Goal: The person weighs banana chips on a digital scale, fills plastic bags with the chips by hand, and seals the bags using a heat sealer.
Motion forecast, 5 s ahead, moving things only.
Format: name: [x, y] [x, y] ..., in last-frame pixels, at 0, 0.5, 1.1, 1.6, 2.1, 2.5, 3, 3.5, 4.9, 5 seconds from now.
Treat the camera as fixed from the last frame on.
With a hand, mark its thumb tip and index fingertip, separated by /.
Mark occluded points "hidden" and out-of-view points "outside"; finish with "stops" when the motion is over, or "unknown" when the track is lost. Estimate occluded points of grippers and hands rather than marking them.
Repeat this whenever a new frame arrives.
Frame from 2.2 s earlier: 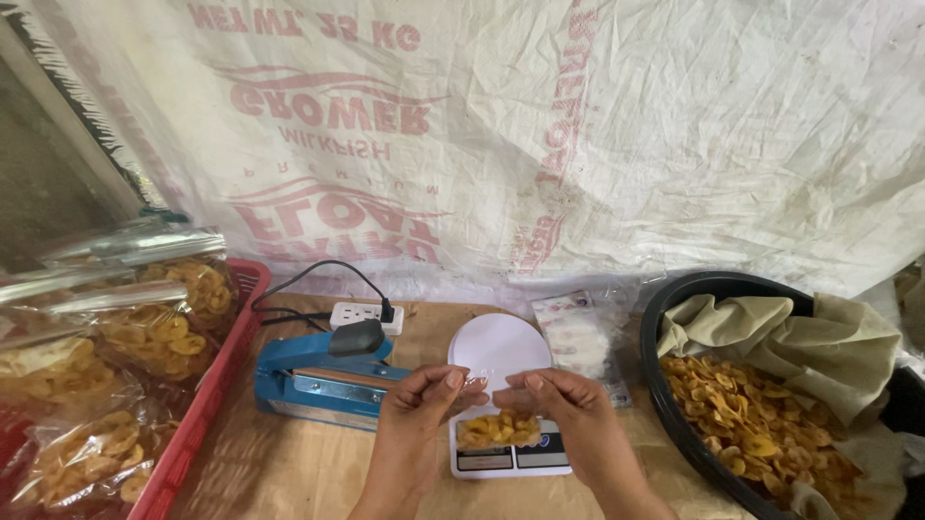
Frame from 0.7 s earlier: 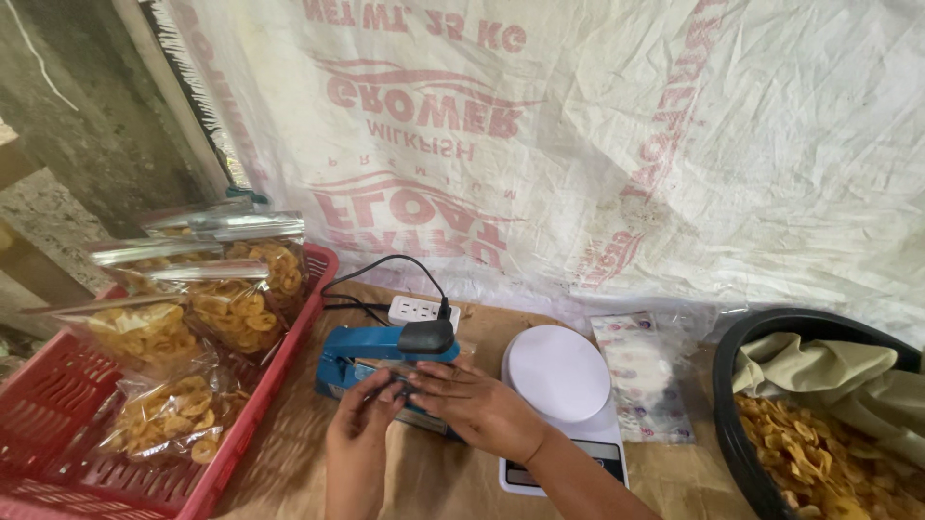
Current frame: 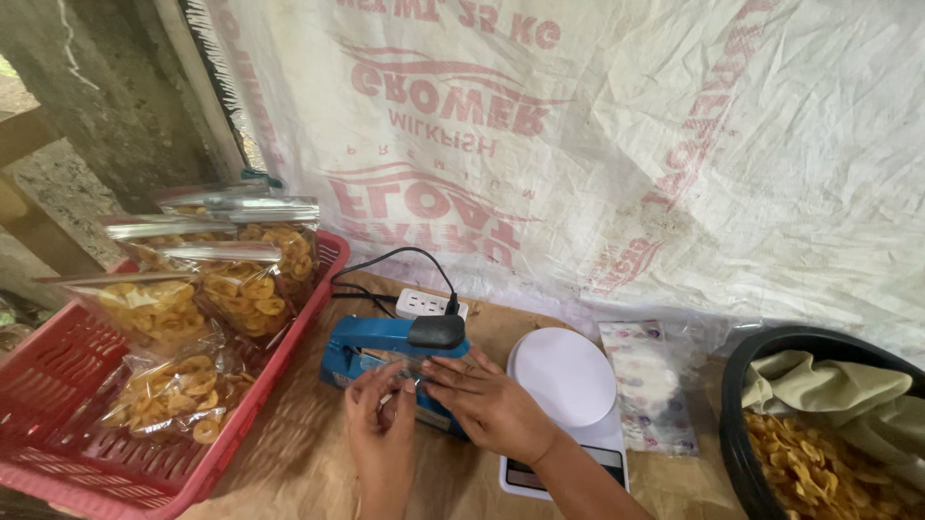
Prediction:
right hand: [453, 408]/[425, 390] [459, 382]/[442, 359] [426, 374]/[403, 358] [430, 391]/[404, 365] [438, 382]/[413, 360] [434, 399]/[408, 363] [482, 332]/[467, 287] [460, 386]/[451, 349] [463, 391]/[451, 358] [464, 391]/[451, 357]

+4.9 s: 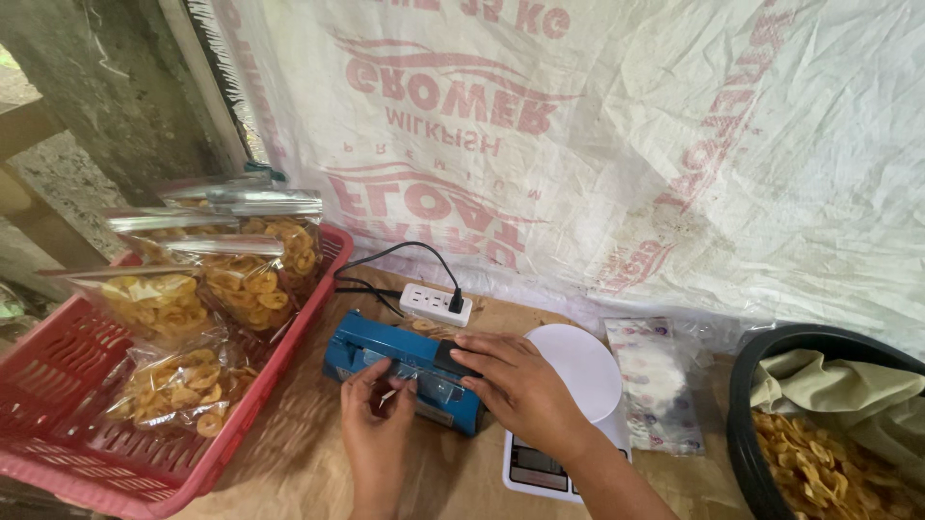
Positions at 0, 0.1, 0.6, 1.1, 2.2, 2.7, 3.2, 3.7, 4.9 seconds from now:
small clear bag of banana chips: [422, 376] [421, 375] [425, 375] [427, 370] [415, 364] [409, 363] [407, 363] [425, 365] [419, 372]
right hand: [464, 385]/[452, 352] [465, 385]/[453, 351] [458, 376]/[445, 342] [478, 354]/[476, 298] [427, 402]/[410, 354] [438, 385]/[420, 356] [427, 374]/[404, 353] [482, 313]/[455, 285] [455, 380]/[441, 348]

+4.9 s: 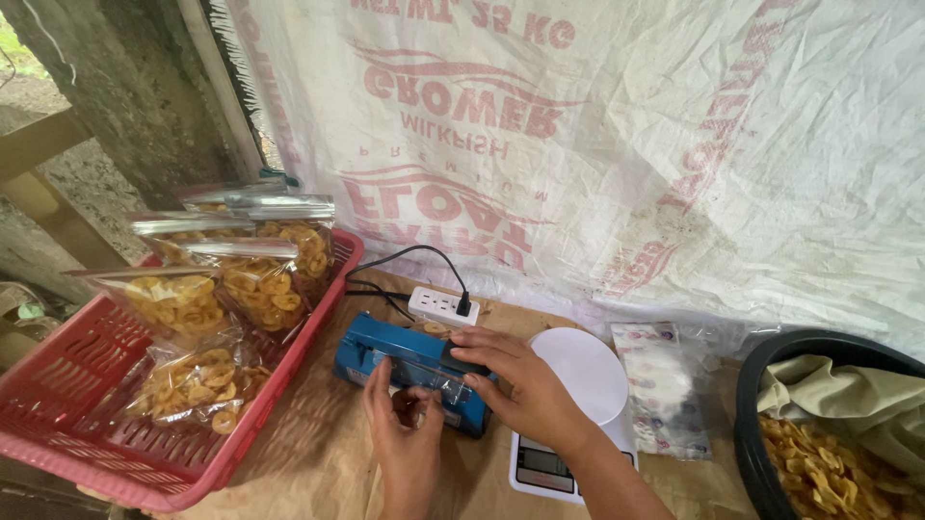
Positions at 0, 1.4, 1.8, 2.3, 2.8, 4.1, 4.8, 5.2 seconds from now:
small clear bag of banana chips: [431, 376] [434, 382] [433, 380] [441, 374] [547, 397] [528, 439] [453, 388] [415, 363]
left hand: [436, 400]/[388, 359] [429, 388]/[413, 373] [429, 390]/[411, 374] [427, 383]/[411, 371] [534, 389]/[521, 361] [499, 395]/[507, 407] [404, 388]/[411, 377] [410, 398]/[399, 363]
right hand: [467, 382]/[454, 351] [478, 387]/[463, 365] [476, 383]/[460, 364] [469, 361]/[466, 309] [562, 393]/[551, 374] [572, 410]/[550, 416] [483, 347]/[483, 323] [454, 394]/[431, 373]

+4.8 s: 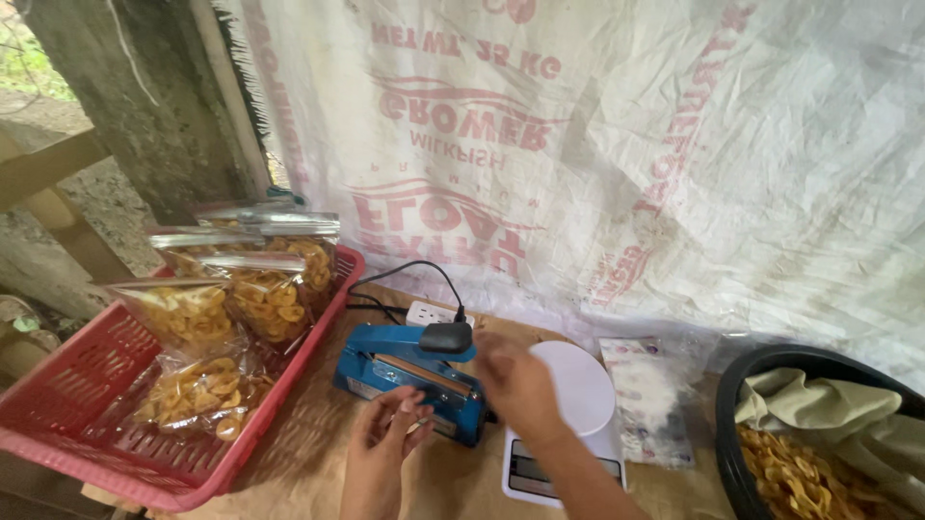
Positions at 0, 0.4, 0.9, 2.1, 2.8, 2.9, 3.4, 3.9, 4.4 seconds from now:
small clear bag of banana chips: [451, 403] [415, 379] [416, 383] [417, 393] [421, 395] [422, 396] [422, 394] [428, 388] [427, 387]
left hand: [405, 404]/[411, 395] [410, 415]/[399, 382] [411, 399]/[397, 380] [425, 401]/[409, 388] [425, 407]/[398, 385] [426, 406]/[399, 384] [425, 406]/[398, 385] [425, 405]/[407, 378] [424, 401]/[408, 382]
right hand: [479, 362]/[479, 341] [452, 407]/[431, 387] [450, 416]/[431, 396] [459, 399]/[457, 367] [459, 401]/[458, 370] [459, 402]/[458, 371] [456, 396]/[453, 361] [468, 401]/[477, 339] [459, 419]/[441, 398]

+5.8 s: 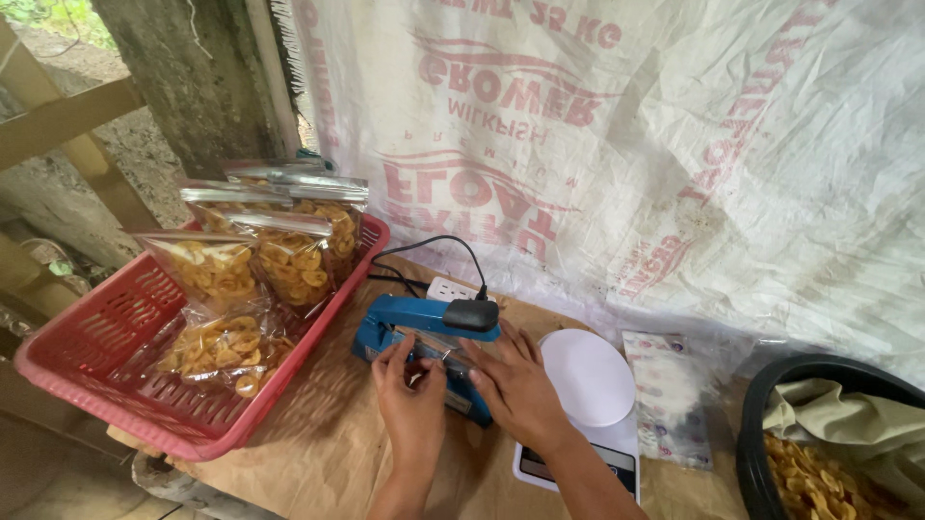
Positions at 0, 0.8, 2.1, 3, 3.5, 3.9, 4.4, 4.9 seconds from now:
left hand: [436, 365]/[415, 338] [432, 362]/[422, 347] [437, 360]/[435, 353] [435, 361]/[434, 353] [424, 361]/[436, 373] [442, 359]/[447, 373] stops
right hand: [475, 375]/[463, 343] [467, 386]/[453, 352] [484, 349]/[483, 308] [494, 371]/[483, 345] [494, 373]/[484, 348] [495, 371]/[487, 346] [494, 372]/[487, 348] [493, 365]/[483, 340]

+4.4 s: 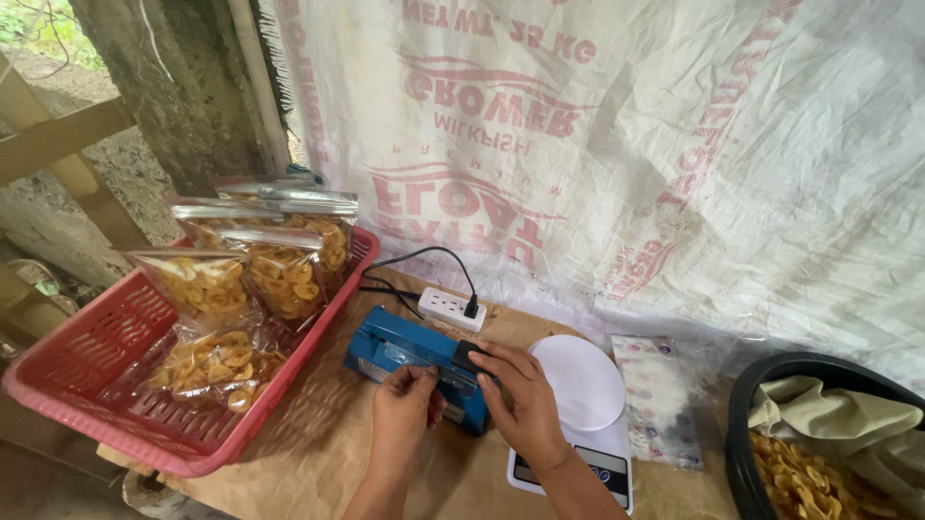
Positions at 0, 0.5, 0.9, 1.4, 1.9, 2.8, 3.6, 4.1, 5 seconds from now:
small clear bag of banana chips: [429, 367] [425, 365] [427, 360] [423, 367] [427, 365] [624, 359] [626, 361] [621, 367] hidden
blue heat sealer with black-handled lever: [419, 364] [417, 365] [419, 364] [416, 366] [417, 363] [438, 359] stops
left hand: [431, 367]/[434, 382] [430, 366]/[435, 378] [427, 375]/[430, 388] [425, 375]/[430, 387] [434, 380]/[437, 388] [623, 314]/[609, 288] [617, 352]/[620, 345] [614, 349]/[615, 346] [523, 353]/[505, 303]
right hand: [481, 379]/[474, 355] [479, 372]/[469, 348] [458, 347]/[450, 322] [470, 373]/[463, 343] [463, 358]/[458, 318] [640, 364]/[629, 346] [630, 363]/[620, 349] [641, 374]/[623, 354] [666, 372]/[671, 360]

